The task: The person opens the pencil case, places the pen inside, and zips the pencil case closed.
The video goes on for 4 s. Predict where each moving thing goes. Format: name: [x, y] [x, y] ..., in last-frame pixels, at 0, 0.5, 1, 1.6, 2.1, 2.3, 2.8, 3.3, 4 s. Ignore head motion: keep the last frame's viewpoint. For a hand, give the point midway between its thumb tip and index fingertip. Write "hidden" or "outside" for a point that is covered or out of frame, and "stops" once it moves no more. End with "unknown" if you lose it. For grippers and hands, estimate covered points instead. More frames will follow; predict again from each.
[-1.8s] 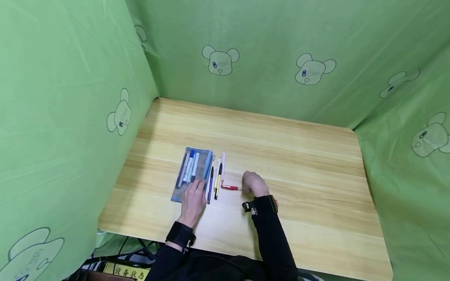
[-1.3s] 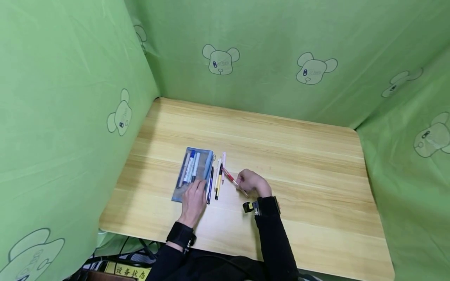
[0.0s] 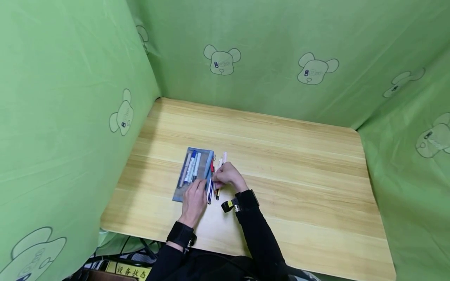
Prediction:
red pen: [213, 178] [208, 176] [205, 173] [202, 174] [198, 171] stops
right hand: [215, 180] [211, 178] [210, 176] [203, 173] [202, 166] [203, 168] [205, 171] [216, 165] [228, 163]

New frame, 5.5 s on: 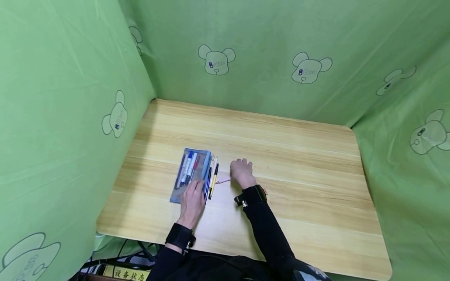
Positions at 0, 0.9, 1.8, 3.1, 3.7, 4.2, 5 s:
pale pink pen: [229, 180] [226, 172] [214, 174] [206, 178] [204, 177] [201, 174] [196, 174]
right hand: [235, 176] [229, 177] [218, 176] [211, 172] [208, 173] [207, 175] [201, 174]

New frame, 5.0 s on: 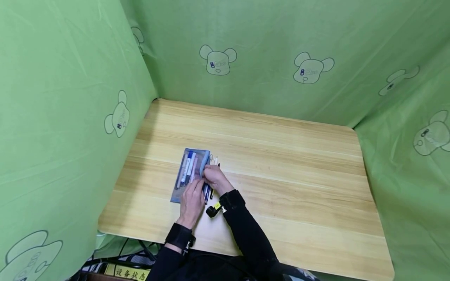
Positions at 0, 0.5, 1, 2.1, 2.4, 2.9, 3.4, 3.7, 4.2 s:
yellow and black pen: [212, 193] [212, 193] [212, 193] [212, 193] [212, 193] [219, 183] [219, 183] [220, 183] [223, 182]
right hand: [202, 174] [201, 173] [198, 174] [208, 167] [218, 163] [225, 169] [226, 175] stops

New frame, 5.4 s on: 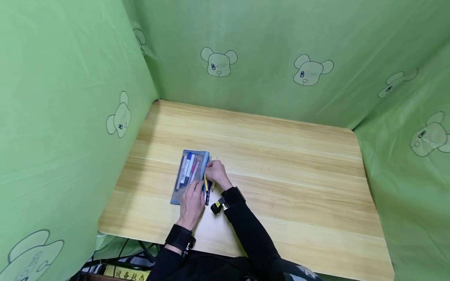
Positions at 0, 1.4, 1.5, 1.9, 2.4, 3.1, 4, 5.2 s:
yellow and black pen: [206, 180] [200, 178] [200, 178] [196, 177] [193, 176] stops
right hand: [208, 172] [206, 166] [206, 166] [204, 171] [201, 174] [200, 175] [199, 173] [218, 165]

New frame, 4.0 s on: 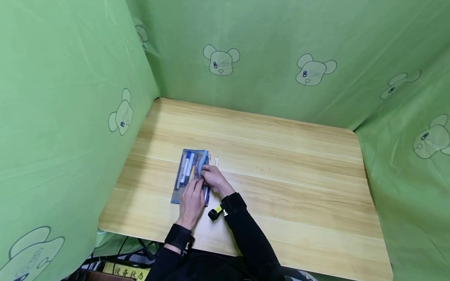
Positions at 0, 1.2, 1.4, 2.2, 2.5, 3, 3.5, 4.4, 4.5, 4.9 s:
white pen: [217, 162] [217, 162] [219, 176] [221, 176] [222, 178] [223, 177] [226, 180] [224, 174] [225, 174] [219, 172]
right hand: [200, 172] [219, 164] [220, 167] [222, 174] [225, 175] [226, 174] [227, 177] [221, 173] [219, 172] [215, 168]

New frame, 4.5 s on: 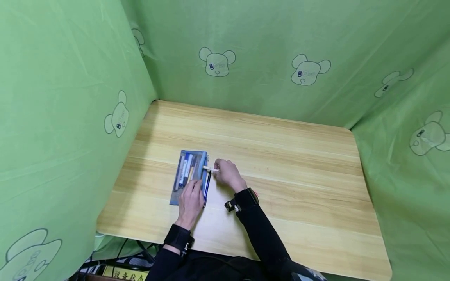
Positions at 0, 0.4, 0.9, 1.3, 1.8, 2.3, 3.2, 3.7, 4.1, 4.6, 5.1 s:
white pen: [217, 172] [212, 169] [207, 165] [203, 165] [198, 166] [196, 169] stops
right hand: [217, 172] [212, 169] [209, 172] [208, 174] [204, 176] [204, 177] [199, 178] [196, 177] [196, 174] [197, 174] [203, 171]

